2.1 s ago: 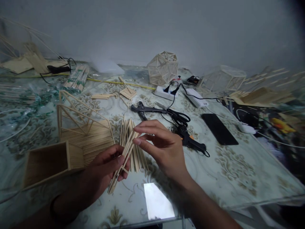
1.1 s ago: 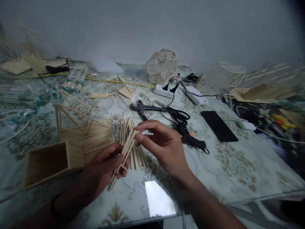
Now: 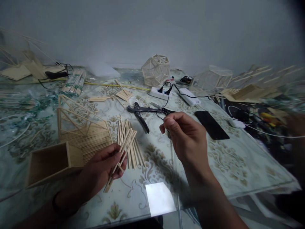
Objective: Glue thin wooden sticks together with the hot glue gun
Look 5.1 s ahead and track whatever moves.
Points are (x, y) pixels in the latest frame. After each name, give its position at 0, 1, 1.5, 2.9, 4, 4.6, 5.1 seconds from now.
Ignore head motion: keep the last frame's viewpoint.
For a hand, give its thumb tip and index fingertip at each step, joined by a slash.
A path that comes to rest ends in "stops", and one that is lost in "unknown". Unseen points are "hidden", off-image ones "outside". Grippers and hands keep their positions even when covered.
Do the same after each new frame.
right hand: (170, 116)/(167, 125) (132, 140)/(137, 140) (131, 141)/(137, 140) (145, 137)/(152, 136) (162, 132)/(162, 138) (164, 136)/(161, 136) (179, 129)/(177, 133)

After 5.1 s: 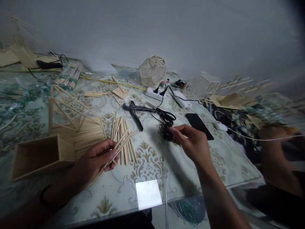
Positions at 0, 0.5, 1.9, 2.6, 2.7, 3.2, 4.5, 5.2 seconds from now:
glued pair of wooden sticks: (116, 154) (118, 152) (124, 157) (125, 156) (125, 155) (120, 148) stops
glued pair of wooden sticks: (112, 151) (113, 148) (120, 153) (120, 153) (120, 152) (117, 145) stops
black hot glue gun: (167, 132) (171, 134) (149, 129) (151, 130) (150, 130) (147, 139) (143, 148) (146, 148)
left hand: (118, 150)/(117, 154) (118, 147)/(118, 155) (122, 153)/(119, 165) (122, 152)/(121, 163) (122, 152)/(121, 164) (118, 150)/(115, 156) (116, 150)/(113, 155) (115, 150)/(112, 155)
right hand: (171, 128)/(169, 132) (176, 142)/(175, 133) (138, 143)/(144, 138) (139, 144)/(144, 139) (139, 143)/(145, 139) (141, 144)/(147, 150) (135, 148)/(147, 156) (137, 147)/(147, 155)

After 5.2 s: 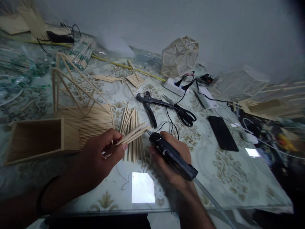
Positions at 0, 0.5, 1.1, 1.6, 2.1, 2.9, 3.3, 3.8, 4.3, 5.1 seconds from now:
glued pair of wooden sticks: (128, 141) (128, 142) (128, 138) (127, 143) (132, 156) (131, 161) (131, 160) (130, 168) (115, 175) (113, 181)
glued pair of wooden sticks: (124, 139) (124, 139) (124, 135) (121, 139) (123, 152) (123, 155) (122, 155) (122, 162) (110, 167) (107, 175)
black hot glue gun: (172, 155) (174, 154) (176, 147) (190, 140) (192, 143) stops
left hand: (124, 145)/(120, 150) (124, 146)/(120, 151) (124, 143)/(119, 150) (128, 145)/(120, 156) (132, 153)/(126, 163) (133, 155)/(133, 164) (134, 160)/(134, 164) (135, 167)/(130, 170) (133, 164)/(134, 163) (134, 163)/(133, 169)
right hand: (151, 146)/(163, 158) (153, 144)/(165, 157) (158, 141)/(167, 150) (195, 145)/(192, 137) (156, 154)/(149, 136) (151, 158)/(138, 144) (148, 157)/(139, 146) (158, 166)/(149, 149) (142, 166)/(136, 154) (134, 162)/(130, 155)

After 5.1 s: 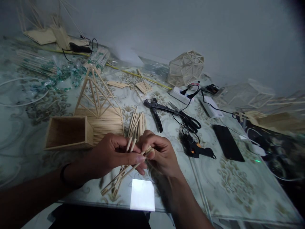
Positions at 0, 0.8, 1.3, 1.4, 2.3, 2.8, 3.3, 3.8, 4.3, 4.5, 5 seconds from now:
glued pair of wooden sticks: (128, 171) (124, 163) (123, 164) (123, 164) (122, 165) (122, 168) (124, 173) (123, 173) (124, 172) (124, 172) (122, 168)
glued pair of wooden sticks: (123, 166) (121, 160) (120, 160) (120, 160) (118, 160) (118, 164) (120, 170) (118, 171) (118, 171) (117, 171) (117, 168)
left hand: (146, 158)/(145, 163) (141, 151)/(139, 157) (142, 147)/(139, 151) (142, 147)/(139, 153) (141, 150)/(139, 156) (143, 154)/(140, 159) (145, 162)/(142, 165) (145, 159)/(142, 163) (145, 160)/(141, 163) (146, 160)/(142, 164) (144, 154)/(140, 160)
right hand: (147, 156)/(142, 151) (147, 141)/(145, 139) (144, 141)/(144, 140) (143, 141)/(144, 141) (154, 135)/(153, 138) (155, 144)/(155, 141) (146, 161)/(144, 154) (145, 157)/(143, 153) (146, 159)/(141, 151) (145, 162)/(141, 152) (140, 152)/(145, 151)

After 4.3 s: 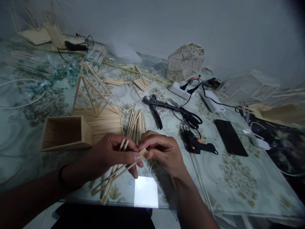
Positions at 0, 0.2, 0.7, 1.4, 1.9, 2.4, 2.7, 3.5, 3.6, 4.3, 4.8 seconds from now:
glued pair of wooden sticks: (121, 171) (121, 171) (120, 167) (119, 166) (116, 167) (120, 168) (121, 171) (120, 168) (120, 169) (136, 153) (145, 143)
left hand: (143, 158)/(138, 162) (143, 158)/(139, 162) (141, 152)/(138, 158) (141, 151)/(138, 156) (140, 151)/(136, 155) (142, 155)/(138, 158) (142, 160)/(139, 164) (143, 155)/(137, 161) (144, 155)/(137, 162) (138, 140)/(138, 139) (132, 136)/(135, 140)
right hand: (143, 157)/(138, 150) (142, 160)/(138, 151) (137, 151)/(142, 149) (137, 145)/(142, 147) (172, 126)/(171, 137) (146, 153)/(143, 141) (142, 161)/(140, 152) (145, 153)/(142, 152) (145, 153)/(142, 151) (161, 133)/(157, 131) (173, 126)/(169, 126)

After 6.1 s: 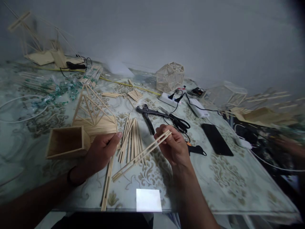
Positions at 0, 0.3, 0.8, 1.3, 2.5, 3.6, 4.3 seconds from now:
glued pair of wooden sticks: (142, 155) (128, 165) (118, 165) (118, 167) (144, 146) (115, 164) (113, 165)
left hand: (122, 134)/(111, 151) (132, 147)/(134, 148) (130, 147)/(131, 151) (126, 146)/(127, 150) (135, 153)/(133, 164) (134, 154)/(133, 161) (133, 153)/(129, 155)
right hand: (167, 134)/(162, 134) (148, 143)/(145, 141) (134, 147)/(132, 145) (135, 146)/(133, 144) (170, 128)/(165, 130) (134, 153)/(131, 150) (140, 142)/(137, 135)

